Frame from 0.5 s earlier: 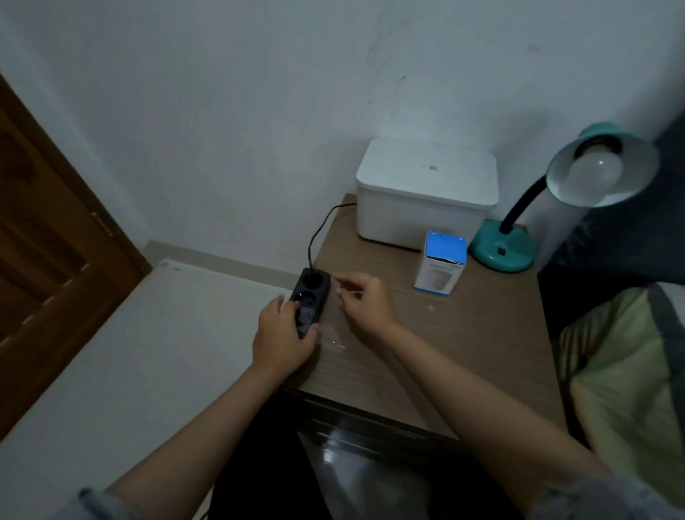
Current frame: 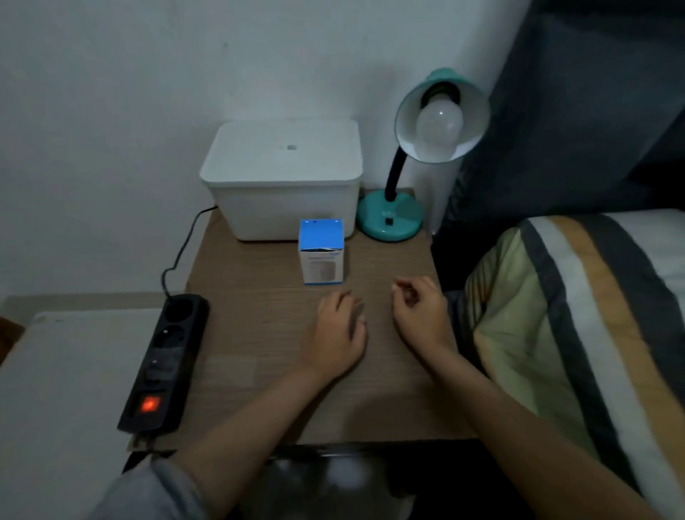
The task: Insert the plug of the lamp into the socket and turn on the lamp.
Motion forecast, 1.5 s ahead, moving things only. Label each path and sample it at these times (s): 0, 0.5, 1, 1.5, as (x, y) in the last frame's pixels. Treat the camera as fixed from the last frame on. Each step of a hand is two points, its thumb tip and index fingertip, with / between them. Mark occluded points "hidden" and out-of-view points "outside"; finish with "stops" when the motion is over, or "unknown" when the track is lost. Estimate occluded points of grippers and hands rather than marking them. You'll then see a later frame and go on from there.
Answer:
left hand: (361, 316)/(359, 298) (384, 262)/(372, 233) (390, 262)/(376, 232) (394, 259)/(381, 230)
right hand: (396, 287)/(395, 284) (394, 236)/(393, 222) stops

